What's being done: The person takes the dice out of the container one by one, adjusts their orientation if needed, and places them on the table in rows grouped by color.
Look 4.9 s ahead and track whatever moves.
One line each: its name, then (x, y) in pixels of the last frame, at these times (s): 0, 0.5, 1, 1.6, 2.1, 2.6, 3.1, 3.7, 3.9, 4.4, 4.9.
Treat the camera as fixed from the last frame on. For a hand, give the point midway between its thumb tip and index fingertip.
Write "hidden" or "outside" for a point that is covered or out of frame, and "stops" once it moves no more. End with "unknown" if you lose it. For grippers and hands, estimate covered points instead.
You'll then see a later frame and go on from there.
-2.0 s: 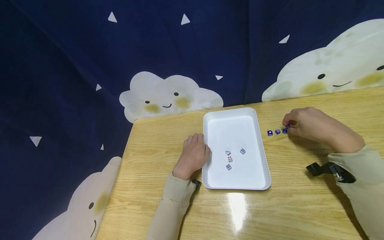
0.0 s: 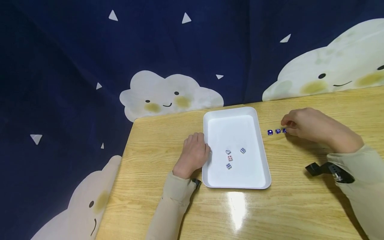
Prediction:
right hand: (286, 128) (273, 132) (265, 136) (257, 143) (251, 147) (247, 148) (247, 150) (244, 152) (243, 153) (244, 156) (245, 156)

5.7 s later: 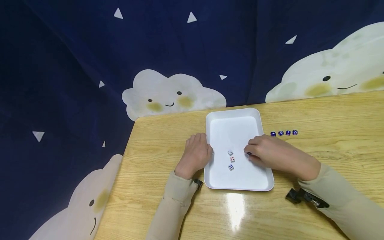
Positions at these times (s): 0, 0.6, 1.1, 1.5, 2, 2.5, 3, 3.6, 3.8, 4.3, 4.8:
white die: (249, 154) (253, 150) (257, 148) (261, 145) (264, 144) (267, 142) (273, 139) stops
right hand: (250, 155) (255, 152) (259, 150) (262, 149) (266, 146) (270, 145) (276, 142) stops

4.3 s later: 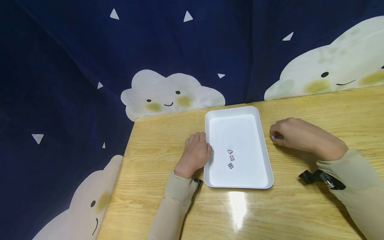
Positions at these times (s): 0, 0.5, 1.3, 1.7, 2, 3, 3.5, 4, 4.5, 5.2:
right hand: (275, 140) (274, 140) (275, 141) (273, 139) (271, 139) (255, 148) (245, 156) (238, 162) (234, 168) (233, 169)

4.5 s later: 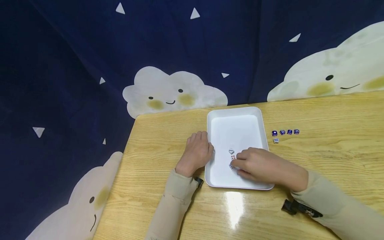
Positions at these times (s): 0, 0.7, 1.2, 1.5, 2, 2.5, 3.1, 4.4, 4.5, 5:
white die: (231, 166) hidden hidden hidden (236, 169) (239, 170) (240, 167) (246, 159) (247, 158) (251, 154)
right hand: (236, 168) (234, 169) (236, 170) (238, 170) (238, 170) (240, 171) (242, 167) (248, 159) (249, 159) (251, 156)

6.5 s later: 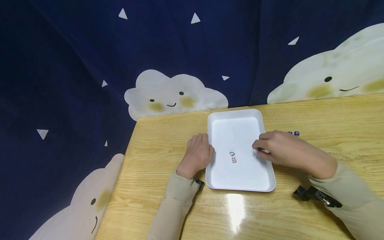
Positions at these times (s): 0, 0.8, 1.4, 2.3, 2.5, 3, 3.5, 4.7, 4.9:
white die: (259, 149) (266, 142) (273, 137) (280, 136) (281, 137) (283, 138) (283, 139) hidden hidden
right hand: (258, 152) (266, 145) (271, 141) (277, 140) (278, 141) (281, 142) (281, 144) (278, 139) (275, 139)

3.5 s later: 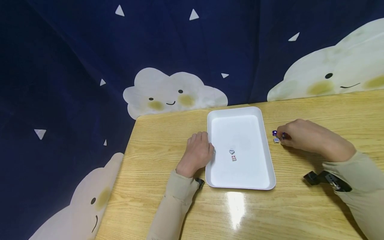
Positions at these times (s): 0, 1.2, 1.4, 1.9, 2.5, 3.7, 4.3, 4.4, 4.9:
right hand: (281, 142) (278, 137) (275, 137) (267, 142) (258, 146) (243, 154) (243, 156) stops

